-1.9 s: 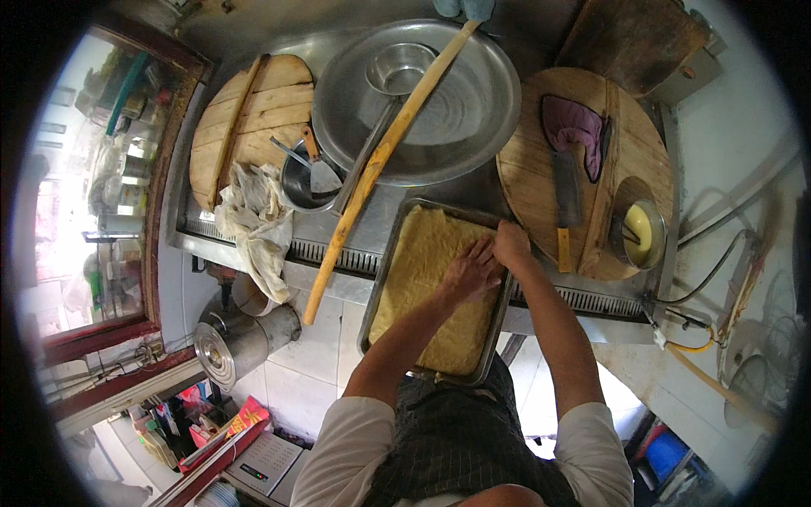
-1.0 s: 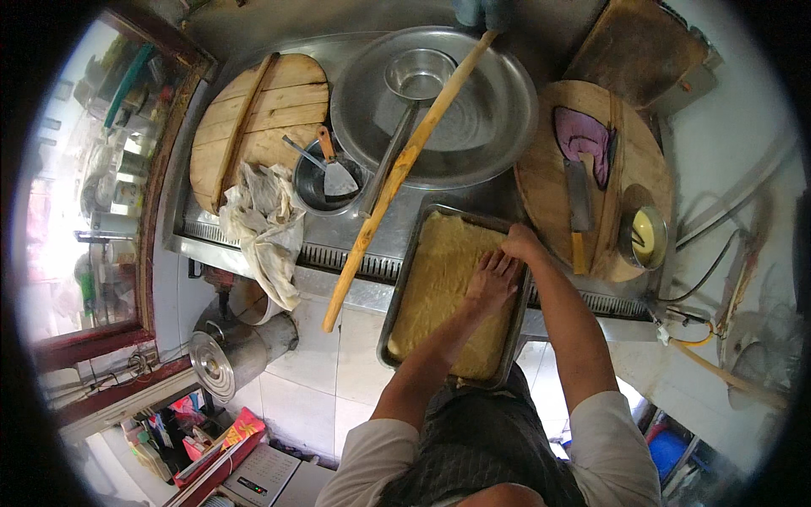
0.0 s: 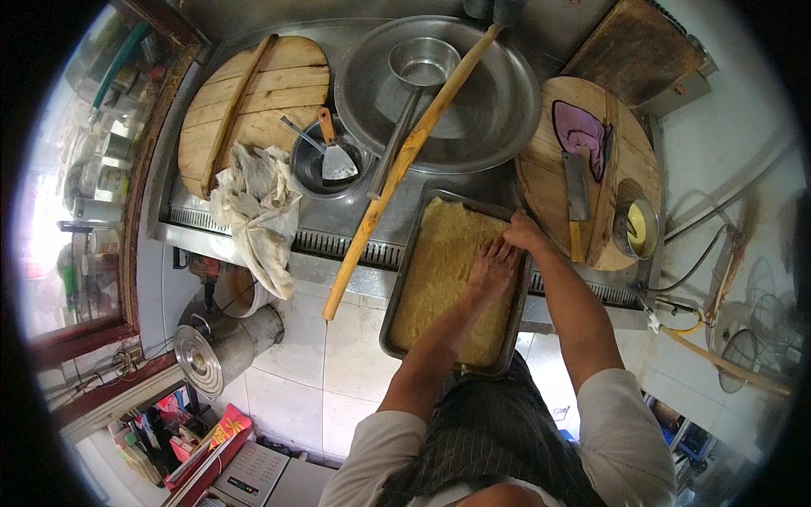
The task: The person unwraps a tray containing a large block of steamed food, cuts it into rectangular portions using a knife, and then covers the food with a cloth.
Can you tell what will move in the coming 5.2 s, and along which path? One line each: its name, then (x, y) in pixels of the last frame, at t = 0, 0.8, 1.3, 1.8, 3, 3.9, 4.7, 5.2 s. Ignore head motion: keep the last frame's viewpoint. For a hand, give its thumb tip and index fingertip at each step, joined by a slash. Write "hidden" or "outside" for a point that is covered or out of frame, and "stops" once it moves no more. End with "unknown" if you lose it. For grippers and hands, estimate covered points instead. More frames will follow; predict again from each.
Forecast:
yellow steamed cake slab: (492, 250) (492, 250) (492, 250) (494, 246) (496, 296) (510, 246) stops
left hand: (511, 270)/(517, 246) (511, 266)/(520, 245) (510, 263)/(513, 249) (496, 279)/(500, 270) (461, 299)/(474, 290) (476, 254)/(489, 246) (491, 270)/(488, 259) (491, 289)/(497, 287)
right hand: (508, 232)/(518, 209) (508, 230)/(520, 209) (512, 223)/(520, 218) (493, 231)/(500, 225) (480, 338)/(483, 311) (486, 228)/(486, 216) (490, 226)/(491, 209) (497, 222)/(496, 209)

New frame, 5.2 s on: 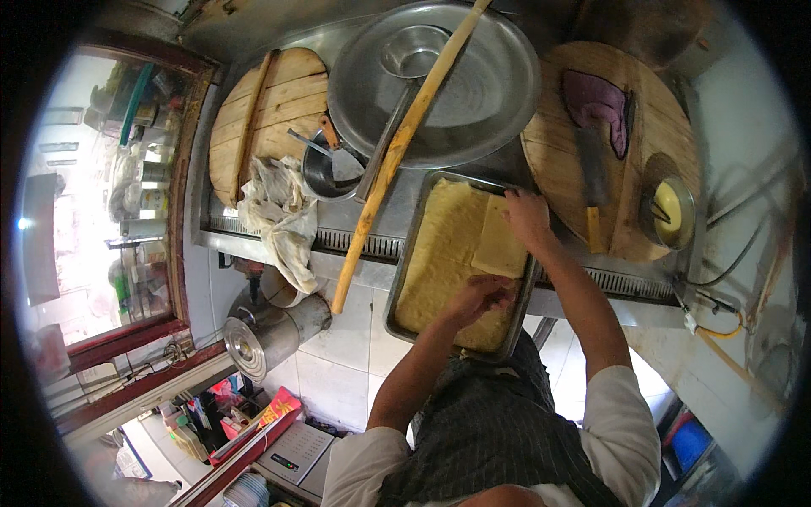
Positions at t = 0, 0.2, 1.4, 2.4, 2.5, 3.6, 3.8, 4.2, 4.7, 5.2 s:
yellow steamed cake slab: (452, 221) (452, 221) (452, 221) (455, 227) (456, 226) (422, 294) (434, 281) (454, 231) (455, 225) (486, 332)
left hand: (499, 283)/(507, 281) (474, 233)/(469, 212) (482, 224)/(475, 197) (469, 279)/(470, 259) (461, 286)/(464, 269) (411, 300)/(426, 283) (420, 271)/(439, 252) (419, 239)/(439, 223) (439, 237)/(450, 227) (428, 305)/(432, 294)
right hand: (510, 210)/(510, 197) (500, 208)/(493, 196) (450, 189)/(442, 181) (452, 209)/(451, 183) (452, 211)/(452, 183) (412, 341)/(408, 300) (447, 249)/(452, 225) (460, 212)/(460, 194) (457, 203)/(451, 184) (489, 181)/(483, 168)

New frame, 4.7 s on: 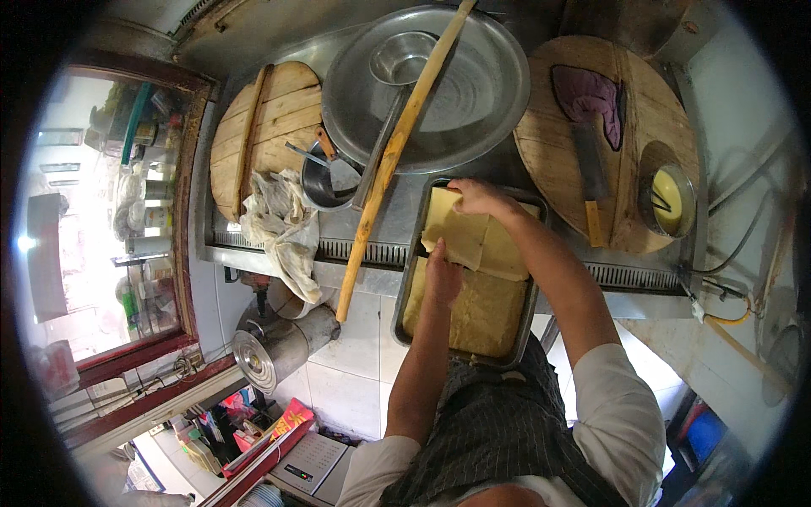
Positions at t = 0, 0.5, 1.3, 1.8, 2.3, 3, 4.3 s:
rectangular metal tray: (470, 273) (470, 273) (466, 271) (481, 284) (479, 282) (478, 282) (477, 291)
yellow steamed cake slab: (455, 228) (490, 336) stops
left hand: (439, 240)/(450, 231) (431, 309)/(435, 297) (412, 333)/(415, 328) (411, 256)/(395, 241) (516, 212)/(519, 194) (435, 221)/(431, 204) (492, 262)/(482, 230)
right hand: (456, 206)/(449, 187) (486, 182)/(479, 169) (506, 211)/(502, 191) (554, 296)/(573, 285) (461, 374)/(456, 367) (509, 217)/(505, 200) (454, 232)/(452, 214)

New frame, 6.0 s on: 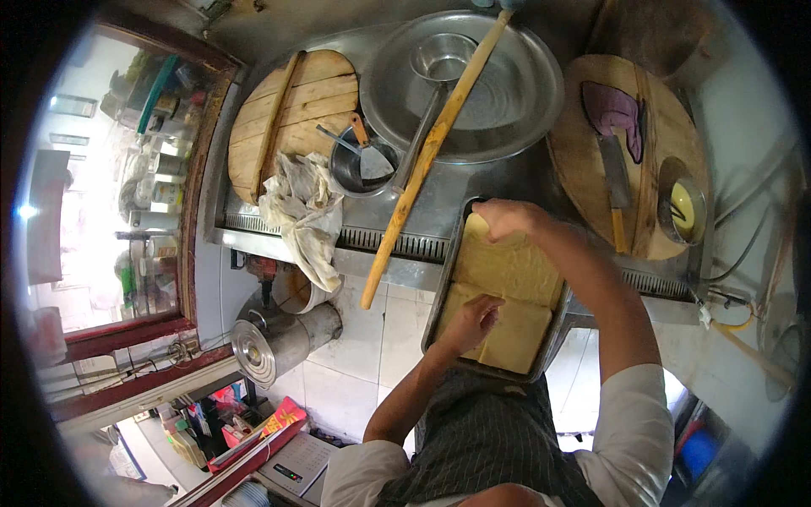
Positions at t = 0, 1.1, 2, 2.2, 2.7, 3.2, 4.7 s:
left hand: (496, 312)/(500, 304) (464, 306)/(467, 297) (467, 239)/(467, 214) (471, 240)/(472, 217) (464, 238)/(465, 221) (450, 280)/(445, 270) (450, 277)/(450, 274)
right hand: (492, 240)/(481, 217) (495, 247)/(482, 232) (497, 236)/(488, 223) (486, 223)/(490, 230) (476, 229)/(469, 237) (463, 215)/(465, 222) (482, 238)/(475, 232)

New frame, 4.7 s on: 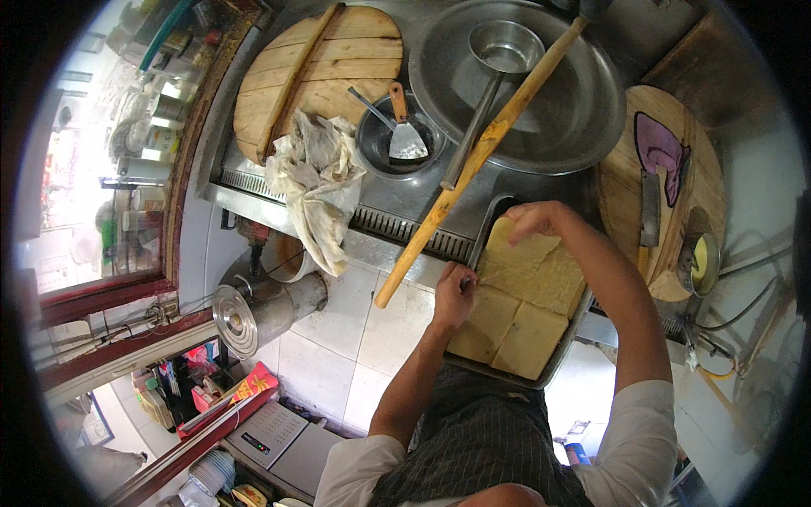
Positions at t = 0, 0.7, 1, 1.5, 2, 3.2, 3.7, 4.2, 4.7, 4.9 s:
yellow steamed cake slab: (511, 255) (511, 265) (514, 281) (504, 311) (518, 269) (508, 244) stops
left hand: (471, 281)/(473, 279) (491, 295)/(495, 288) (490, 284)/(504, 274) (460, 306)/(503, 289) (486, 273)/(508, 259) (494, 268)/(491, 256) (500, 274)/(502, 256) (558, 285)/(560, 267) (578, 284)/(587, 253) (573, 286)/(582, 256)
right hand: (514, 249)/(504, 238) (518, 263)/(495, 254) (508, 285)/(489, 270) (516, 323)/(532, 283) (529, 243)/(528, 235) (515, 218)/(508, 196) (518, 220)/(510, 196) (597, 241)/(597, 226) (587, 249)/(586, 232) (586, 248)/(586, 230)

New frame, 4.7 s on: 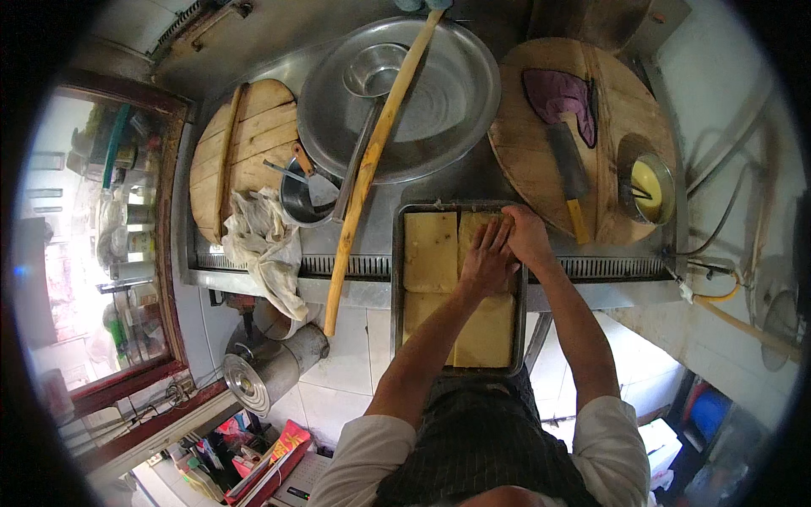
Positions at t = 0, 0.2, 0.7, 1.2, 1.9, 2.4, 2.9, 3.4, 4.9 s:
left hand: (518, 262)/(515, 229) (515, 265)/(513, 233) (517, 268)/(516, 237) (517, 269)/(513, 240) (519, 271)/(512, 240) (519, 272)/(515, 241) (511, 243)/(497, 215) (523, 261)/(505, 230) (518, 269)/(511, 241)
right hand: (513, 225)/(507, 209) (512, 224)/(507, 207) (501, 232)/(500, 218) (498, 229)/(503, 224) (499, 238)/(505, 226) (500, 236)/(504, 225) (476, 216)/(467, 209) (480, 218)/(465, 218) (494, 226)/(481, 223)

